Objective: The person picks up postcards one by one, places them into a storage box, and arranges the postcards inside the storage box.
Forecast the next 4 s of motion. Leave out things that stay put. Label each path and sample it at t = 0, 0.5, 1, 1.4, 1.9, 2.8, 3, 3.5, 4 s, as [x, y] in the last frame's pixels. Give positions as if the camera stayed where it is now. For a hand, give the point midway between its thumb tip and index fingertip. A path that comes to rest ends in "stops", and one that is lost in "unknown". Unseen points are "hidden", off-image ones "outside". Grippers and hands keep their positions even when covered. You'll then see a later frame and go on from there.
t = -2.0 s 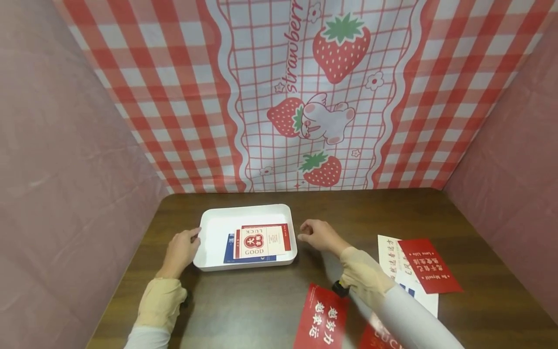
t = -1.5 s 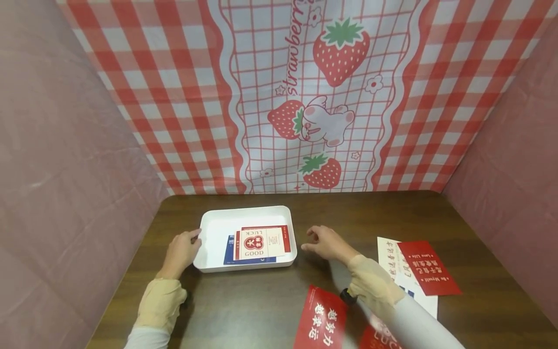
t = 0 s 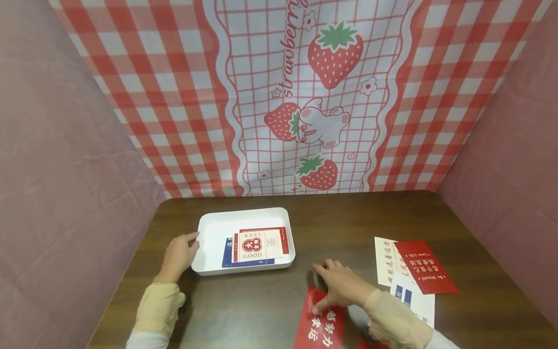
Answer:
red postcard with large white Chinese characters: [320, 323] [319, 320] [317, 314] [315, 315] [320, 313] [324, 312] [325, 312] [321, 309] [316, 304]
right hand: [317, 287] [319, 304] [318, 300] [318, 303] [325, 290] [331, 281] [332, 279] [328, 275] [328, 270]

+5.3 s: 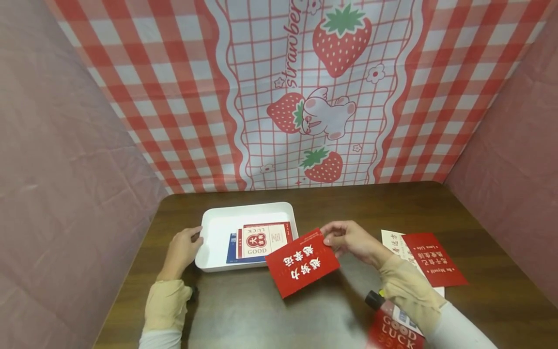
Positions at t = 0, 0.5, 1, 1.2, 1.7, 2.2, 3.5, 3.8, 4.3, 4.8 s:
red postcard with large white Chinese characters: [303, 263] [295, 240] [287, 229] [286, 228] [274, 236] [267, 245] stops
right hand: [326, 238] [322, 225] [315, 218] [313, 218] [301, 224] [302, 225] [344, 235] [357, 238] [370, 240] [386, 243]

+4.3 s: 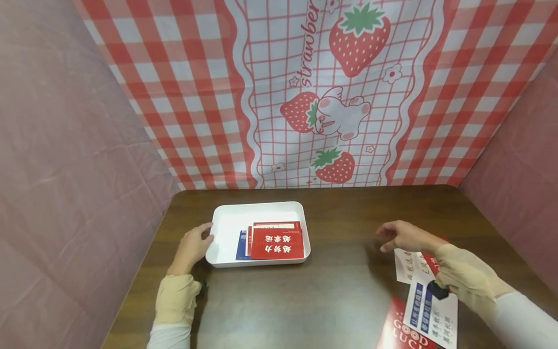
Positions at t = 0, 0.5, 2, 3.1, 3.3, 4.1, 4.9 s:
red Be Myself Love Life postcard: [435, 263] [435, 263] [446, 268] [446, 265] [449, 271] [453, 281] [444, 275]
right hand: [382, 242] [398, 246] [435, 251] [431, 252] [434, 252] [440, 250] [441, 243]

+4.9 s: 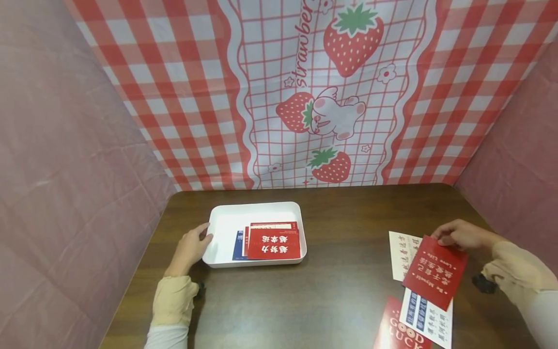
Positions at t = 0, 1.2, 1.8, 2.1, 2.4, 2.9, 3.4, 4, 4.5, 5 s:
red Be Myself Love Life postcard: [435, 272] [401, 244] [390, 240] [382, 239] [377, 236] [368, 225] [357, 217] [342, 219] [331, 218] [318, 217]
right hand: [437, 241] [421, 227] [412, 224] [405, 223] [402, 221] [396, 214] [385, 208] [370, 208] [359, 208] [347, 206]

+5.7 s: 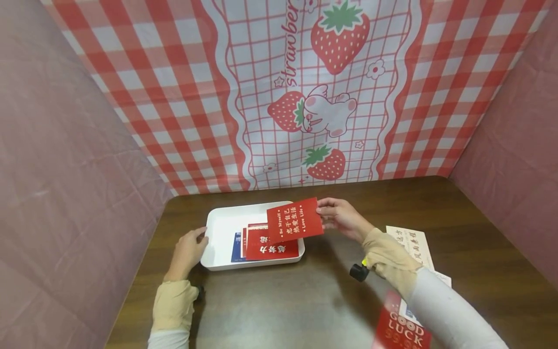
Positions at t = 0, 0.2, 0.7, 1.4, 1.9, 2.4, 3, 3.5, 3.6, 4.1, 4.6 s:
red Be Myself Love Life postcard: [295, 221] [288, 224] [276, 235] [273, 239] stops
right hand: [320, 208] [313, 211] [302, 221] [314, 221] [327, 221] [343, 220] [357, 221] [363, 221] [364, 222] [370, 222] [377, 226]

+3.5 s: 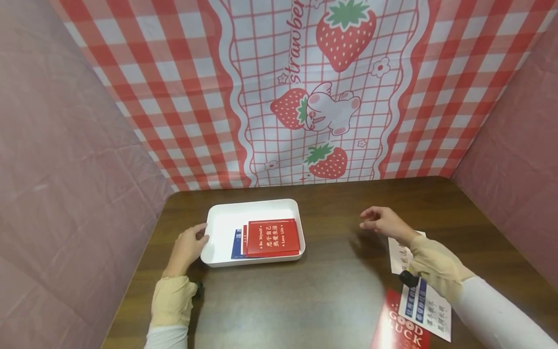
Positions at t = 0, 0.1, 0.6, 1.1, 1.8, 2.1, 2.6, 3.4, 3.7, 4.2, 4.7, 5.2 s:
cream postcard with red Chinese calligraphy: [400, 255] [400, 255] [400, 255] [400, 255] [400, 255] [400, 255] [408, 252] [407, 248] [406, 246] [403, 244] [395, 240] [389, 235]
right hand: [365, 221] [366, 221] [371, 222] [378, 226] [391, 235] [396, 238] [400, 242] [400, 239] [400, 235] [403, 225] [405, 218] [405, 215]

